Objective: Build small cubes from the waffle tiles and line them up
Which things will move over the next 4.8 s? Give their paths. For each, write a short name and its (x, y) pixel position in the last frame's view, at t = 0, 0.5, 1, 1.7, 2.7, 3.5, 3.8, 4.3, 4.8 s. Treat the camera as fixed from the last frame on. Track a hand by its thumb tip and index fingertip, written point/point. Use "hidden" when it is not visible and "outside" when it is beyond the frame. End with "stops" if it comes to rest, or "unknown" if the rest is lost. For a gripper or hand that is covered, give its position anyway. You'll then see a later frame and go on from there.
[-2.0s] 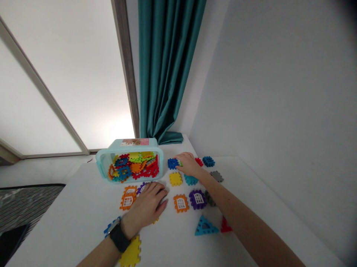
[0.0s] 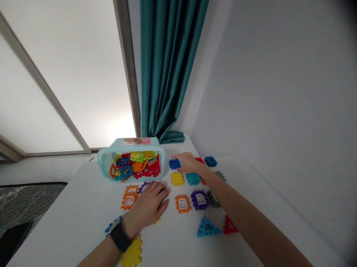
red window waffle tile: hidden hidden hidden (134, 220) (134, 220) (135, 215) (137, 210) (145, 208) (142, 207)
left hand: (167, 202)/(170, 197) (167, 202)/(171, 197) (166, 200)/(168, 196) (134, 199)/(140, 191) (125, 206)/(133, 194) (129, 226)/(138, 207) (133, 221)/(136, 203) (137, 218)/(139, 204) (137, 221)/(137, 200)
right hand: (178, 170)/(171, 158) (180, 166)/(174, 156) (179, 178)/(173, 171) (156, 202)/(147, 196) (150, 215)/(144, 200) (150, 220)/(144, 207) (153, 216)/(143, 202) (149, 208)/(150, 191) (147, 209)/(148, 193)

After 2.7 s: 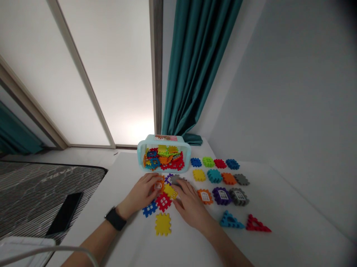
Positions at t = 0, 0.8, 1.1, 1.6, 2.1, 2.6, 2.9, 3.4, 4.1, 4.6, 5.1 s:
red window waffle tile: (163, 201) (164, 198) (166, 194) (175, 191) (173, 191) (169, 188) (169, 189) (169, 189) (169, 190) (172, 195) (172, 195)
left hand: (158, 188)/(163, 180) (159, 205)/(167, 192) (163, 201)/(166, 187) (169, 197)/(172, 187) (169, 200)/(169, 183) (164, 195)/(165, 182) (164, 196)/(166, 181) (164, 196)/(165, 181) (165, 197)/(166, 182) (169, 203)/(171, 194) (166, 193)/(166, 200)
right hand: (177, 200)/(171, 187) (177, 204)/(171, 193) (179, 201)/(171, 189) (179, 192)/(178, 179) (177, 192)/(176, 181) (178, 197)/(171, 190) (178, 197)/(170, 192) (178, 198)/(171, 194) (179, 198)/(171, 193) (180, 197)/(174, 195) (176, 192)/(173, 192)

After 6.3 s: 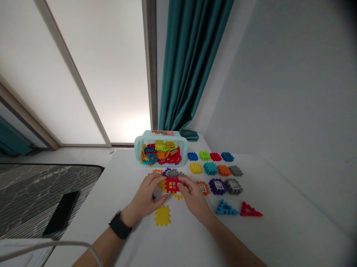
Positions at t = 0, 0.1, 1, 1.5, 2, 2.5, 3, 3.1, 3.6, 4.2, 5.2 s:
red window waffle tile: (172, 185) (172, 185) (172, 183) (190, 176) (217, 168) (220, 156) (216, 155) stops
left hand: (166, 195)/(167, 179) (167, 197)/(168, 180) (169, 192)/(168, 177) (189, 185)/(187, 172) (211, 177)/(212, 165) (213, 174)/(215, 169) (211, 171)/(213, 166) stops
right hand: (177, 183)/(174, 182) (176, 183)/(172, 182) (177, 191)/(172, 183) (196, 184)/(190, 177) (222, 176)/(218, 169) (227, 161)/(224, 155) (223, 159)/(219, 153) (222, 160)/(218, 154) stops

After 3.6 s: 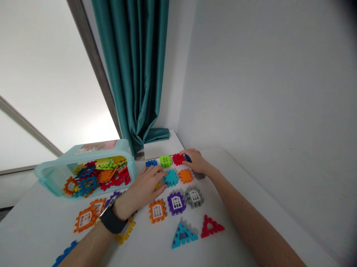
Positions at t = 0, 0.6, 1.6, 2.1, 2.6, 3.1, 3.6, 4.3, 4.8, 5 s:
left hand: (165, 186)/(168, 177) (165, 186)/(168, 178) (165, 186)/(167, 178) (164, 185)/(167, 177) (164, 186)/(167, 177) (164, 186)/(167, 177) (164, 186)/(167, 176) (146, 202)/(151, 192) (94, 221)/(103, 209) (85, 234)/(97, 221)
right hand: (185, 163)/(180, 156) (185, 163)/(180, 156) (184, 164)/(180, 158) (184, 164)/(180, 159) (184, 164)/(180, 158) (184, 164)/(179, 155) (180, 169)/(175, 161) (165, 194)/(159, 185) (128, 211)/(122, 204) (119, 226)/(112, 218)

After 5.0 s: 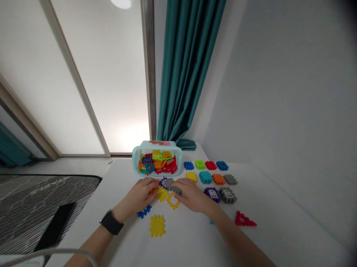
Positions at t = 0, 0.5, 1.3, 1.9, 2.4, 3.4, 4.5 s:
solid yellow waffle tile: (162, 194) (162, 194) (162, 194) (161, 197) (166, 197) (170, 199) (165, 196)
left hand: (155, 194)/(161, 189) (155, 200)/(160, 196) (156, 202)/(157, 204) (156, 208)/(158, 199) (159, 205)/(160, 206) (166, 211)/(167, 190) (163, 206)/(160, 191)
right hand: (175, 196)/(170, 189) (170, 215)/(163, 207) (168, 217)/(163, 211) (169, 214)/(163, 208) (175, 204)/(166, 195) (175, 197)/(172, 191) (173, 204)/(168, 194)

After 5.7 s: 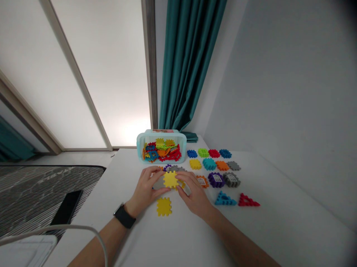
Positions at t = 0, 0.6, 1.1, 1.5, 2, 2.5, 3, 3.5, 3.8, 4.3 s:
solid yellow waffle tile: (171, 179) (172, 183) (173, 179) (171, 187) (173, 179) (172, 179) (175, 182) (187, 177) (196, 165) (197, 161)
left hand: (169, 189)/(166, 173) (171, 193)/(168, 176) (167, 177)/(167, 180) (167, 183)/(168, 184) (171, 190)/(168, 173) (168, 187)/(167, 174) (172, 191)/(171, 176) (185, 185)/(182, 175) (195, 174)/(190, 166) (190, 165)/(189, 160)
right hand: (179, 186)/(174, 178) (180, 190)/(172, 177) (178, 188)/(174, 177) (178, 187)/(174, 177) (179, 179)/(181, 183) (178, 187)/(176, 178) (181, 189)/(176, 183) (192, 183)/(188, 177) (200, 172)/(196, 168) (203, 165)/(198, 160)

